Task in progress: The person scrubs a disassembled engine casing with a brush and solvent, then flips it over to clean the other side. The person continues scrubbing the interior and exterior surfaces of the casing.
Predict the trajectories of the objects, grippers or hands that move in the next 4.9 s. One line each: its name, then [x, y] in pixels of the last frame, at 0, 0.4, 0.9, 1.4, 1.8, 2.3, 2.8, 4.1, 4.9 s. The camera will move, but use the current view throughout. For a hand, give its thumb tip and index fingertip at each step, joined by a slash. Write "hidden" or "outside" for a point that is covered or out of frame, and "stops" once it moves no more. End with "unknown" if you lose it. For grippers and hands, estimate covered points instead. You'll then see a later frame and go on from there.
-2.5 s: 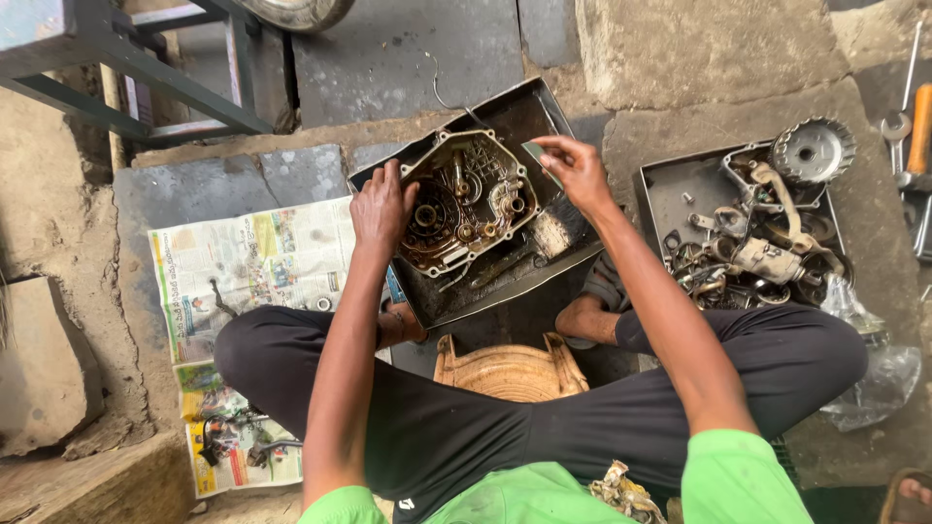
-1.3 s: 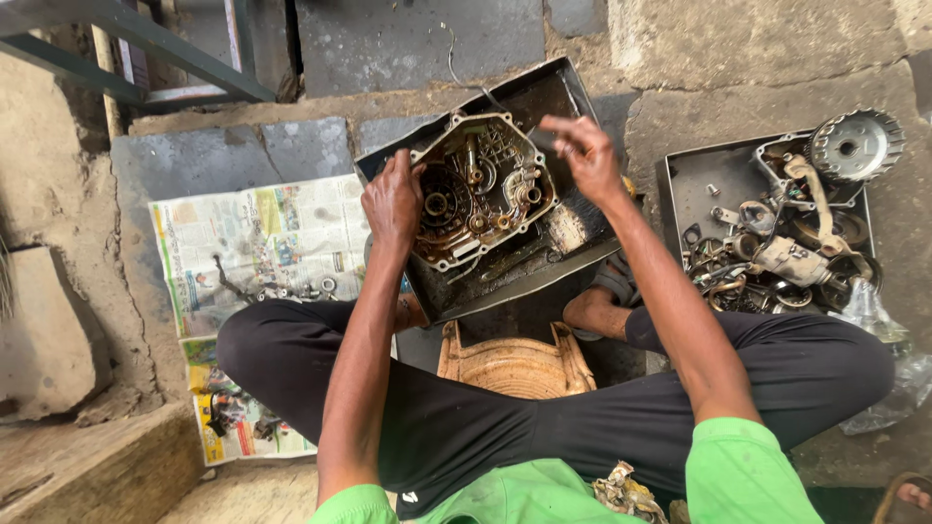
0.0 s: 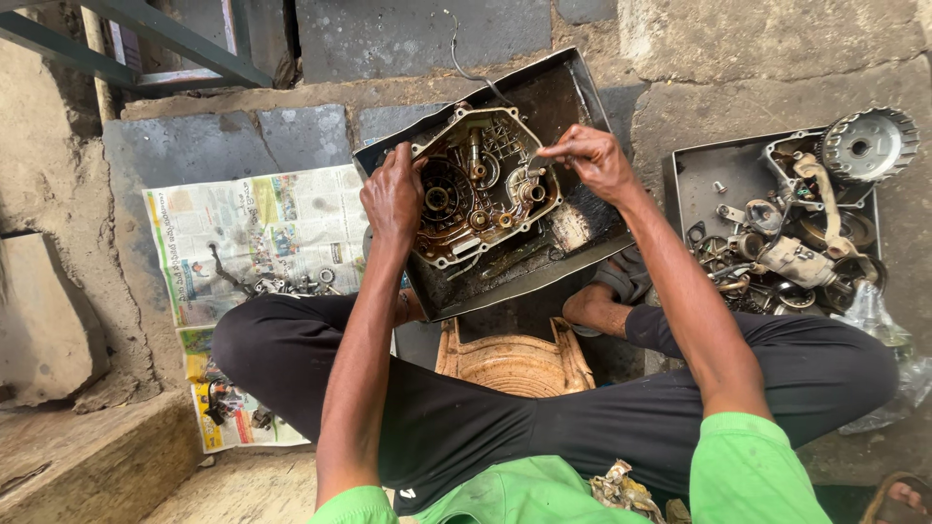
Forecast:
right hand: [560, 146]/[540, 149] [560, 137]/[534, 137] [567, 147]/[537, 147] [558, 165]/[546, 164] [556, 146]/[540, 136] [560, 153]/[538, 148] [556, 140]/[534, 134] [570, 155]/[543, 148] [574, 154]/[544, 149]

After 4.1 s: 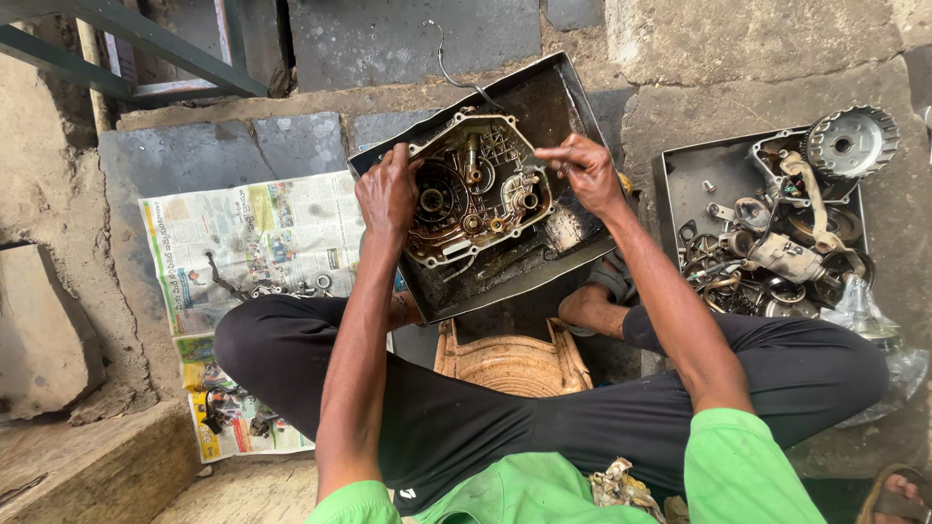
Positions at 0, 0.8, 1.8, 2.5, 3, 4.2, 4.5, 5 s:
small flat scraper blade: [534, 160] [535, 163] [534, 172] [537, 160] [535, 169] [553, 167] [559, 173] [558, 160]
right hand: [562, 157]/[535, 151] [566, 156]/[537, 152] [564, 169]/[531, 159] [562, 151]/[535, 148] [552, 162]/[532, 151] [569, 169]/[557, 153] [576, 171]/[561, 153] [577, 161]/[561, 146]

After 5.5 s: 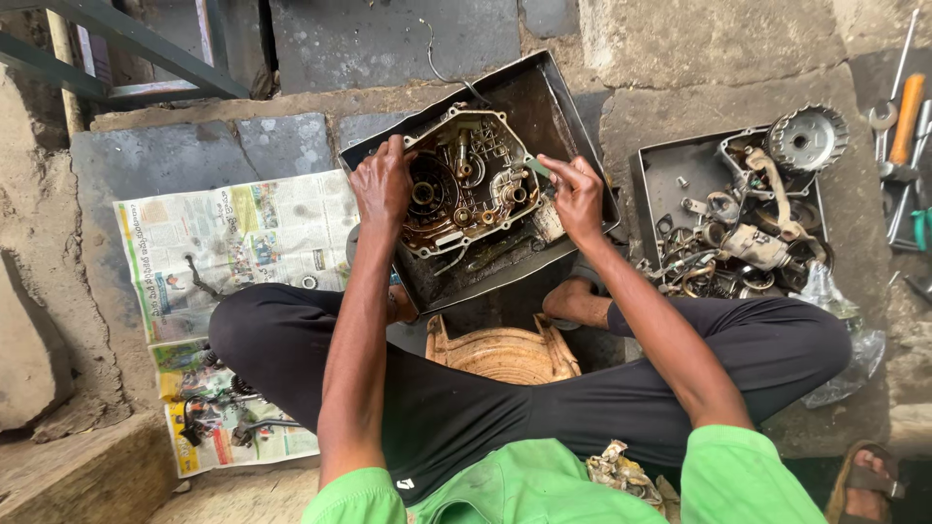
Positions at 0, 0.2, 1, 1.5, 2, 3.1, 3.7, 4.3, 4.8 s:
small flat scraper blade: [539, 167] [536, 160] [530, 147] [541, 185] [541, 178] [537, 170] [537, 189] [545, 161] [545, 161]
right hand: [550, 159]/[534, 139] [553, 159]/[536, 138] [549, 149]/[533, 128] [562, 186]/[543, 169] [562, 184]/[541, 168] [560, 169]/[539, 152] [550, 181]/[533, 165] [555, 160]/[546, 139] [561, 162]/[545, 151]

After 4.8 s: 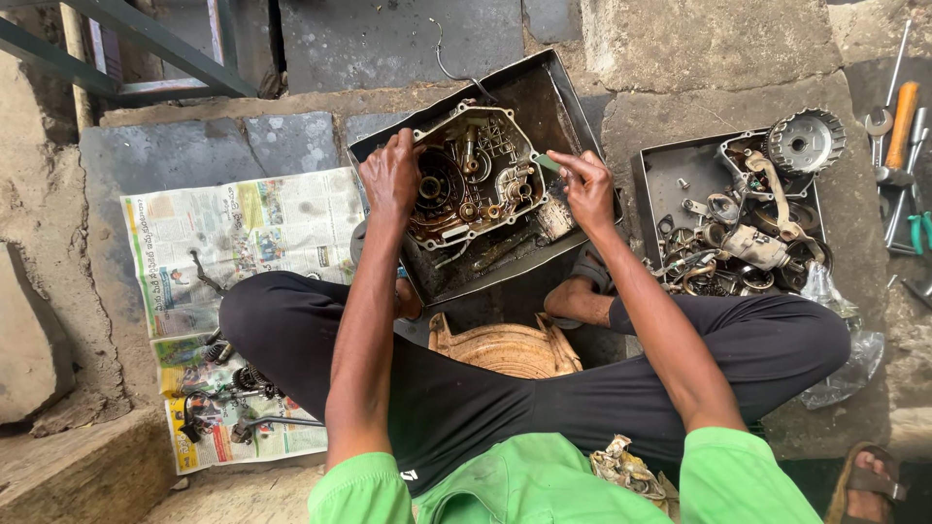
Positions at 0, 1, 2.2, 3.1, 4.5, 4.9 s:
metal engine casing: [470, 175] [433, 173] [464, 178] stops
small flat scraper blade: [548, 162] [631, 110] hidden [532, 148] [540, 174] [535, 209]
left hand: [421, 142]/[404, 149] [387, 134]/[378, 131] [403, 128]/[403, 124] [409, 141]/[396, 145] [528, 169]/[524, 156] [531, 217]/[522, 203]
right hand: [564, 163]/[548, 151] [628, 121]/[620, 99] [556, 144]/[549, 139] [536, 154]/[533, 130] [551, 190]/[569, 136] [552, 205]/[557, 165]

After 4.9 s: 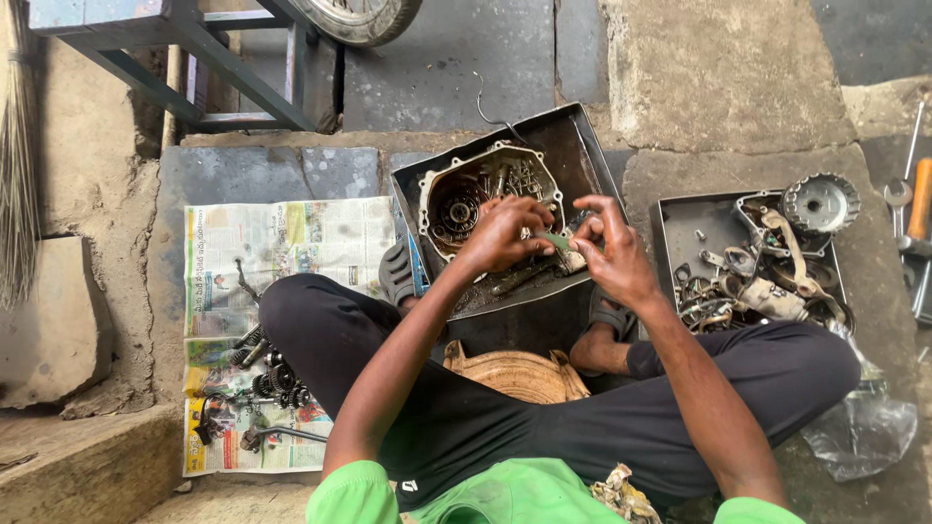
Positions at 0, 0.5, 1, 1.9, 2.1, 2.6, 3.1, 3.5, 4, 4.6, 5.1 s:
metal engine casing: [488, 204] [488, 204] [488, 204] [488, 204] [488, 204] [488, 204] [488, 204] [499, 201] [499, 200] [500, 194] [503, 191]
small flat scraper blade: [555, 240] [630, 203] [660, 202] [708, 184] [687, 211] [669, 213] stops
wide paintbrush: [577, 255] [577, 255] [577, 255] [577, 255] [577, 255] [577, 255] [577, 255] [589, 231] [567, 255] [605, 214] [587, 246]
left hand: [552, 251]/[543, 237] [484, 212]/[511, 205] [443, 177]/[432, 135] [394, 160]/[379, 138] [389, 162]/[376, 142] [391, 189]/[381, 170] [416, 183]/[404, 164] [443, 174]/[429, 159] [452, 186]/[441, 164] [439, 192]/[449, 158] [455, 195]/[477, 159]
right hand: [572, 239]/[579, 202] [651, 209]/[659, 184] [668, 223]/[678, 192] [706, 202]/[720, 182] [685, 210]/[704, 191] [662, 211]/[679, 202] [712, 177]/[715, 184] [565, 276]/[563, 260] [590, 255]/[587, 240] [596, 206]/[606, 185] [566, 221]/[573, 201]

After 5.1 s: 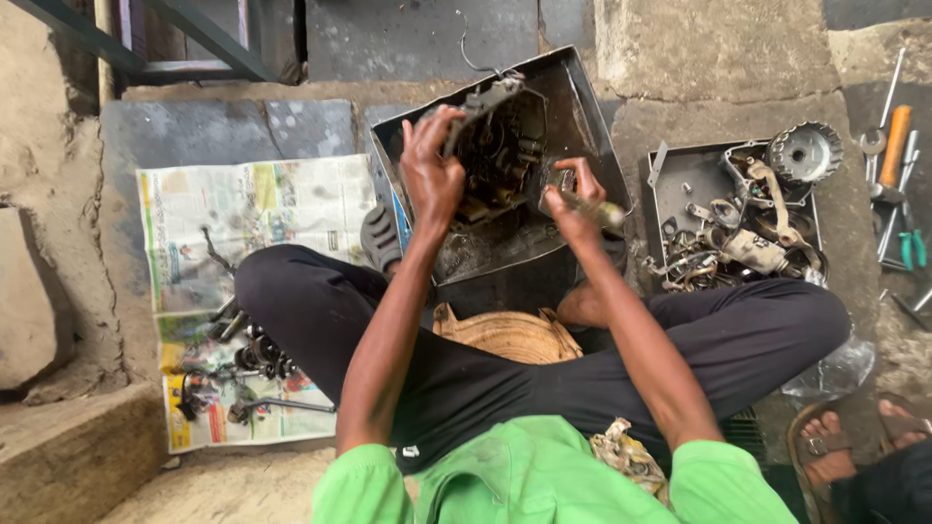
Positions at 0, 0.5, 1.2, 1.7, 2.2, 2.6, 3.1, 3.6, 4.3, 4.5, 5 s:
metal engine casing: [492, 148] [502, 144] [516, 142] [514, 133] [504, 129] [501, 123] [497, 115] [499, 114] [508, 115] stops
wide paintbrush: [582, 205] [615, 182] [599, 195] [558, 226] [553, 209] [560, 204] [583, 176] [576, 184] [604, 167] [575, 191] [589, 183]
left hand: [437, 154]/[459, 113] [462, 161]/[498, 126] [504, 177]/[529, 170] [486, 160]/[511, 145] [482, 143]/[507, 137] [470, 135]/[492, 126] [443, 140]/[478, 127] [450, 150]/[478, 136] [462, 158]/[481, 145] stops
right hand: [553, 179]/[560, 158] [581, 169]/[588, 151] [556, 162]/[573, 143] [521, 194]/[526, 163] [526, 196]/[522, 168] [537, 199]/[534, 167] [552, 163]/[557, 147] [554, 168]/[549, 152] [579, 163]/[572, 145] [563, 171]/[549, 154] [565, 168]/[556, 149]

